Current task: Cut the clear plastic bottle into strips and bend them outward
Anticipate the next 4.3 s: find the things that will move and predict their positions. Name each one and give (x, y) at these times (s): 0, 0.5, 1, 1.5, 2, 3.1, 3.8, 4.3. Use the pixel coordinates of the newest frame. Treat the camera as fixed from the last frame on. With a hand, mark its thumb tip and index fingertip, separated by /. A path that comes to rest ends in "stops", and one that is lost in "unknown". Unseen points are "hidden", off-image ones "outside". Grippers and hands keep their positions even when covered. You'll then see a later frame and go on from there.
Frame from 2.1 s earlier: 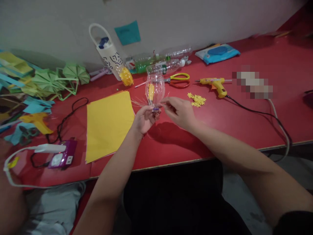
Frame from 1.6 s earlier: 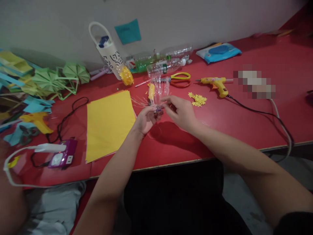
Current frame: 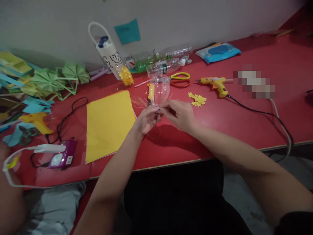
right hand: (162, 108)/(159, 111) (164, 105)/(159, 103) (164, 105)/(159, 102) (163, 105)/(160, 102) (163, 105)/(164, 107) (162, 106)/(159, 106) (163, 105)/(160, 102) (162, 105)/(162, 108)

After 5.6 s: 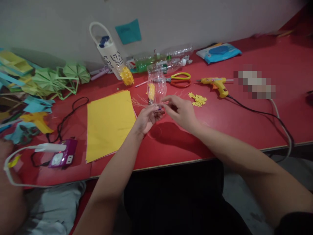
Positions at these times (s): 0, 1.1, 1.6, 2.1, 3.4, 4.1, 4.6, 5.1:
clear plastic bottle cut into strips: (157, 95) (161, 96) (157, 95) (157, 94) (160, 95) (157, 95) (156, 94) (151, 94)
left hand: (160, 107)/(162, 106) (161, 108)/(164, 110) (158, 106)/(159, 108) (161, 107)/(161, 108) (161, 109)/(164, 110) (159, 107)/(161, 108) (158, 108)/(161, 106) (157, 105)/(153, 96)
right hand: (163, 105)/(160, 103) (165, 104)/(162, 107) (161, 110)/(159, 112) (161, 109)/(158, 108) (164, 105)/(161, 103) (161, 111)/(159, 113) (165, 108)/(159, 105) (175, 98)/(173, 98)

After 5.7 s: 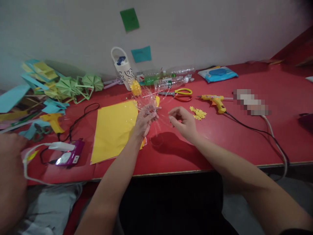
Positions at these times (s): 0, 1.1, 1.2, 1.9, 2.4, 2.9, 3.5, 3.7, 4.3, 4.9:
clear plastic bottle cut into strips: (152, 104) (161, 106) (162, 106) (163, 108) stops
left hand: (157, 113)/(153, 106) (163, 118)/(165, 119) (163, 119)/(164, 119) (163, 119)/(164, 122) (162, 117)/(164, 120) (161, 117)/(163, 120) (163, 118)/(167, 122) stops
right hand: (170, 117)/(169, 116) (166, 118)/(162, 114) (166, 118)/(163, 114) (166, 118)/(166, 116) (166, 118)/(164, 119) (166, 117)/(164, 119) (169, 116)/(166, 113) (171, 117)/(167, 109) (167, 118)/(163, 111) (166, 118)/(164, 117)

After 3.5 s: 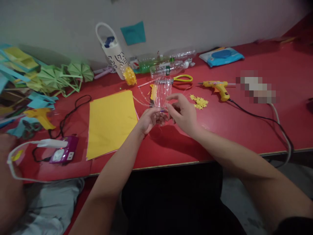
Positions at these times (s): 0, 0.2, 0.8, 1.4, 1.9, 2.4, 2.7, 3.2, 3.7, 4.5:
left hand: (160, 108)/(165, 113) (160, 108)/(164, 112) (161, 108)/(163, 113) (162, 109)/(164, 114) (159, 107)/(160, 110) (159, 107)/(160, 112) (157, 107)/(161, 112) (162, 110)/(164, 113) (161, 110)/(165, 114) (159, 109)/(161, 106)
right hand: (167, 106)/(164, 102) (169, 107)/(165, 98) (165, 108)/(160, 100) (163, 109)/(162, 107) (162, 112)/(158, 115) (164, 112)/(156, 108) (167, 107)/(161, 101) (166, 106)/(162, 101) (165, 107)/(163, 107) (164, 111)/(159, 110)

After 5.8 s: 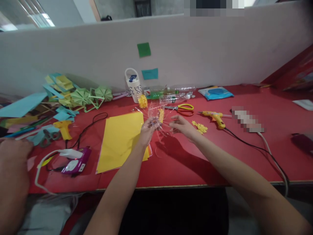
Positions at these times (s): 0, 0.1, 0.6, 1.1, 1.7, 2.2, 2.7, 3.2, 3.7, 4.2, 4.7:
clear plastic bottle cut into strips: (156, 119) (156, 120) (160, 120) (163, 119) (160, 119) (161, 120) (162, 119) (167, 123) stops
left hand: (160, 124)/(157, 119) (160, 124)/(157, 119) (164, 127)/(162, 123) (165, 128)/(164, 123) (163, 126)/(161, 122) (164, 126)/(161, 121) (165, 127)/(162, 122) (169, 130)/(165, 125) stops
right hand: (169, 125)/(172, 120) (170, 125)/(171, 120) (176, 127)/(174, 123) (172, 130)/(168, 129) (176, 130)/(169, 129) (170, 134)/(167, 134) (168, 136)/(165, 138) (178, 127)/(173, 129) (185, 124)/(180, 127) (176, 126)/(172, 128) (176, 126)/(173, 127)

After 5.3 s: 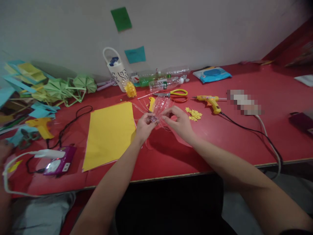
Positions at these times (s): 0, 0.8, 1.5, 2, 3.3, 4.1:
right hand: (164, 117)/(163, 118) (158, 123)/(159, 130) (159, 121)/(157, 122) (172, 112)/(167, 116) (161, 120)/(159, 124) (161, 119)/(157, 123)

